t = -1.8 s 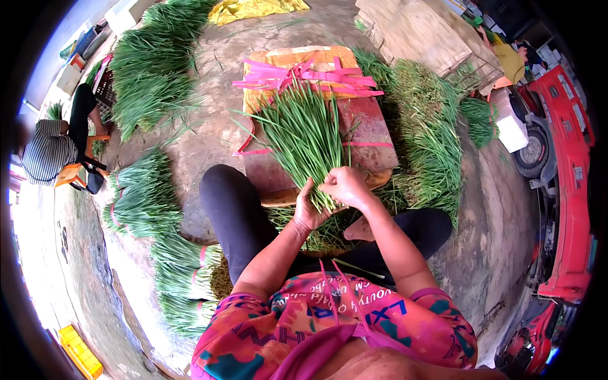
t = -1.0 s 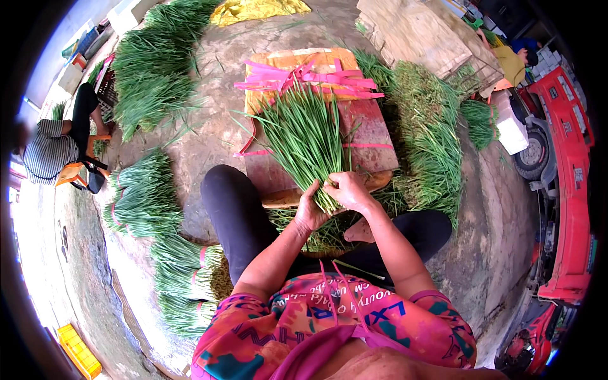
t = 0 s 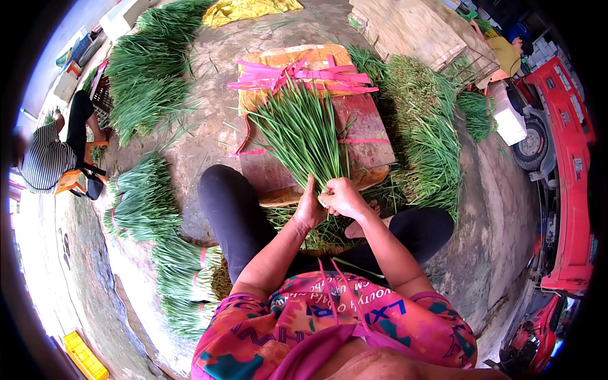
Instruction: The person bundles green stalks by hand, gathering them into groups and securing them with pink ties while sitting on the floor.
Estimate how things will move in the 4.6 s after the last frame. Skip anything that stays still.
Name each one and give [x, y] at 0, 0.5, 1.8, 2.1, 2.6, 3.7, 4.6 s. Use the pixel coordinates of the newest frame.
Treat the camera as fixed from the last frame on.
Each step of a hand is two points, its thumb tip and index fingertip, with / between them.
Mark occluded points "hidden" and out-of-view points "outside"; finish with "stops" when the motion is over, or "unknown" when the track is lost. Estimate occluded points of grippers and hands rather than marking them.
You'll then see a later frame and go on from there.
bunch of green stalks: [303, 140] [304, 143] [303, 142] [308, 146] [337, 159] [339, 180] [338, 182]
left hand: [310, 176]/[330, 178] [306, 173]/[335, 174] [325, 190]/[328, 186] [319, 210]/[323, 204] [322, 232]/[325, 220] [309, 247]/[312, 236] [307, 246]/[311, 233]
right hand: [320, 195]/[329, 200] [368, 214]/[364, 212] [332, 202]/[338, 202] [359, 169]/[359, 173] [412, 121]/[409, 118] [421, 126]/[412, 130] [406, 136]/[403, 136]

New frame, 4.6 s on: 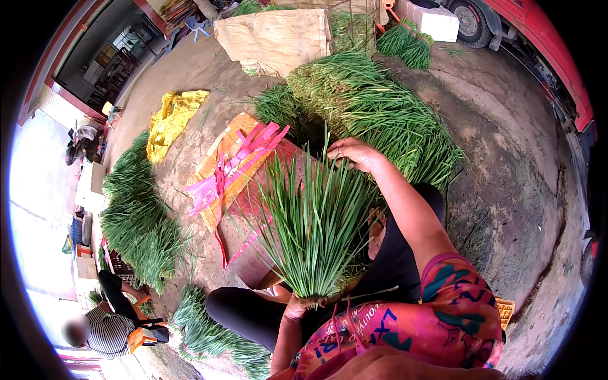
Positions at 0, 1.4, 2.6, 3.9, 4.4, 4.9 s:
bunch of green stalks: [312, 232] [313, 232] [317, 231] [326, 237] stops
right hand: [329, 153]/[329, 154] [337, 154]/[326, 143] [323, 154]/[325, 160] [321, 144]/[321, 153] [330, 138]/[329, 140] [324, 152]/[324, 157]

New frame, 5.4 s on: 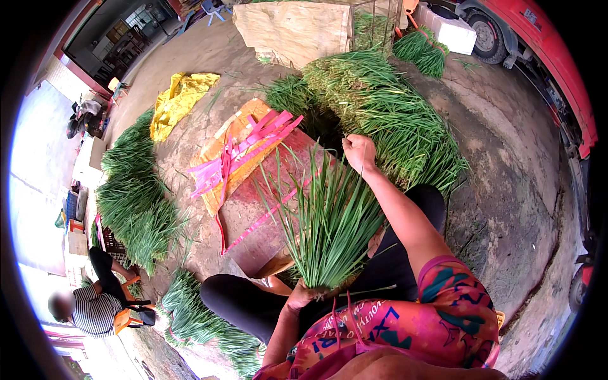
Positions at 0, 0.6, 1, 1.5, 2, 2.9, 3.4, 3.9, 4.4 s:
bunch of green stalks: [327, 227] [330, 227] [331, 228] [330, 229] [328, 230] [307, 227] [301, 216] [290, 211] [286, 216]
left hand: [326, 289]/[328, 281] [326, 294]/[327, 285] [328, 294]/[329, 287] [327, 292]/[329, 285] [327, 292]/[328, 287] [326, 284]/[323, 275] [317, 272]/[318, 265] [316, 249]/[326, 236] [309, 257]/[318, 251]
right hand: [345, 138]/[348, 143] [330, 144]/[321, 135] [330, 150]/[330, 148] [331, 163]/[331, 160] [331, 179]/[332, 175] [307, 222]/[312, 220] [345, 127]/[342, 131] [309, 184]/[310, 189] [361, 148]/[358, 152]

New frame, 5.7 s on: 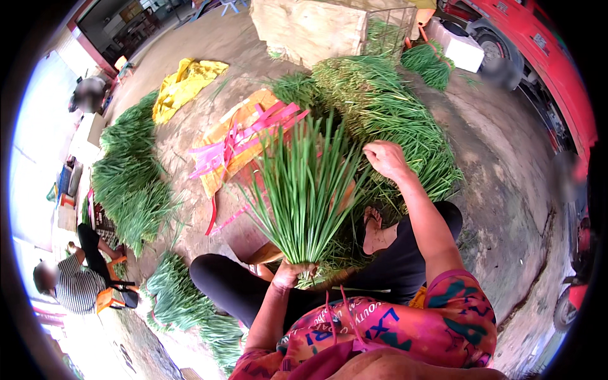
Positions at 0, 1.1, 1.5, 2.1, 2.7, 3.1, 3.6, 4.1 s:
bunch of green stalks: [302, 198] [323, 193] [307, 173] [303, 179] [312, 183] [312, 181] [310, 175] [294, 183]
left hand: [313, 266]/[314, 258] [339, 265]/[352, 250] [337, 251]/[294, 225] [319, 245]/[307, 231] [318, 248]/[297, 228] [316, 248]/[297, 228] [314, 244]/[303, 226] [312, 246]/[302, 231]
right hand: [369, 151]/[368, 151] [340, 219]/[308, 215] [298, 226]/[300, 214] [314, 233]/[312, 221] [301, 142]/[304, 136] [307, 142]/[314, 141] [344, 115]/[345, 120] [349, 164]/[343, 161]

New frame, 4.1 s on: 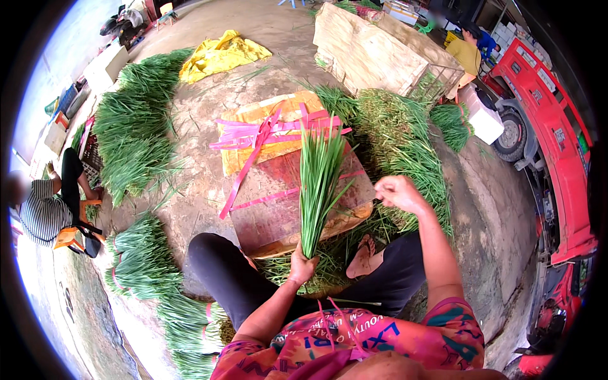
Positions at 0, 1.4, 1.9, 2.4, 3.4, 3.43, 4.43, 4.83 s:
bunch of green stalks: [319, 190] [331, 194] [323, 203] [334, 205] [317, 206] [317, 205] [287, 162] [291, 179]
left hand: [317, 255]/[311, 238] [319, 259]/[315, 239] [323, 268]/[324, 263] [326, 272]/[327, 263] [319, 266]/[322, 264] [319, 266]/[322, 263] [307, 194]/[297, 179] [305, 207]/[296, 199]
right hand: [382, 191]/[377, 187] [359, 174]/[359, 175] [395, 209]/[395, 209] [362, 163]/[364, 163] [366, 185]/[370, 192] [371, 180]/[376, 189] [284, 173]/[287, 169] [289, 188]/[292, 181]

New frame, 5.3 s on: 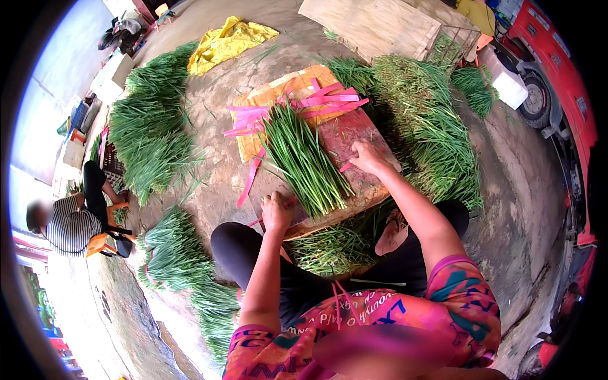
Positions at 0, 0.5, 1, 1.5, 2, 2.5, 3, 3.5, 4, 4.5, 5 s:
bunch of untrimmed green stalks: hidden hidden [438, 213] [438, 213] [438, 213] [436, 220] [440, 224] [440, 220] [446, 221] [440, 223] [456, 230]
left hand: [286, 204]/[280, 195] [278, 192]/[270, 180] [296, 188]/[285, 169] [373, 201]/[375, 186] [422, 209]/[418, 211] [412, 227]/[411, 226] [420, 218]/[419, 215] [428, 238]/[428, 240] [432, 235]/[434, 232] [425, 239]/[428, 239] [433, 247]/[437, 241]
right hand: [349, 159]/[354, 149] [329, 224]/[330, 224] [476, 190]/[474, 189] [422, 215]/[441, 228] [421, 221]/[441, 230] [424, 221]/[436, 233] [436, 234]/[439, 232] [436, 228]/[437, 230] [444, 232]/[443, 230] [434, 231]/[436, 230] [459, 236]/[455, 232]

